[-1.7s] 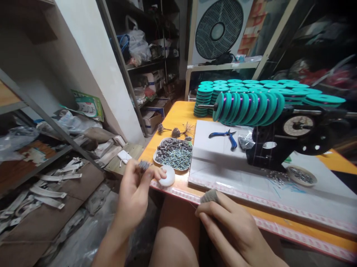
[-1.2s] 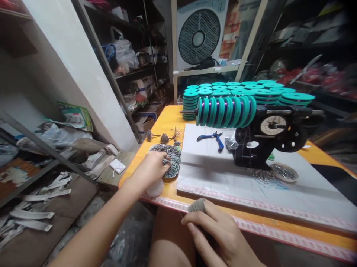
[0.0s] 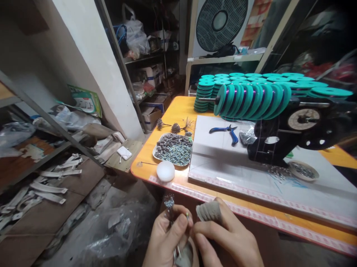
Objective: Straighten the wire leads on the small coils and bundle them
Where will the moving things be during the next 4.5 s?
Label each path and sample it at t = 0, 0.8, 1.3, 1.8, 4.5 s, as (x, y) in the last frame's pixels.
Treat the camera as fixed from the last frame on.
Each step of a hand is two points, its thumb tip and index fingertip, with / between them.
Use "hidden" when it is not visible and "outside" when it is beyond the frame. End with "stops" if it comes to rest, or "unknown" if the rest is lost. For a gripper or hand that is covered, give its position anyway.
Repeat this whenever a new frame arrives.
bundle of small blue-grey coils: (168, 201) (166, 204) (166, 204) (166, 207) (158, 211)
left hand: (185, 216)/(182, 217) (182, 217)/(182, 218) (182, 216)/(181, 218) (185, 220)/(179, 210) (173, 213)/(176, 215)
right hand: (202, 232)/(191, 239) (201, 231)/(191, 240) (199, 232)/(189, 242) (200, 231)/(191, 241) (194, 219)/(184, 223)

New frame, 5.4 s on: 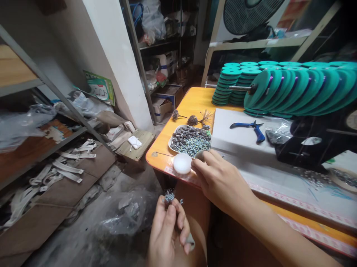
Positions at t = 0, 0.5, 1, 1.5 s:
bundle of small blue-grey coils: (170, 197) (167, 194) (180, 198) (191, 204)
single small coil with wire leads: (181, 201) (181, 196) (196, 203) (205, 208)
left hand: (172, 203)/(179, 210) (173, 198)/(178, 210) (187, 206)/(189, 204) (198, 210)/(186, 201)
right hand: (199, 167)/(197, 176) (201, 172)/(198, 180) (206, 211)/(200, 208) (218, 218)/(211, 216)

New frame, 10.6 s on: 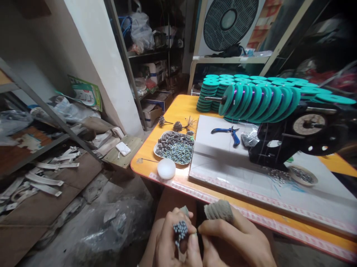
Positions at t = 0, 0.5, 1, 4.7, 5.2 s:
bundle of small blue-grey coils: (180, 228) (179, 216) (179, 206) hidden hidden
black smartphone: (348, 184) (348, 184) (348, 184) outside outside
right hand: (204, 230)/(200, 236) (202, 219)/(193, 213) (198, 218)/(191, 217) outside outside

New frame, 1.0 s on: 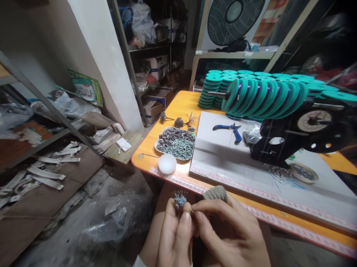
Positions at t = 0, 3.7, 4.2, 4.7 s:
bundle of small blue-grey coils: (180, 200) hidden hidden (181, 210)
black smartphone: (349, 179) outside outside outside
right hand: (199, 212)/(192, 211) outside outside outside/(292, 231)

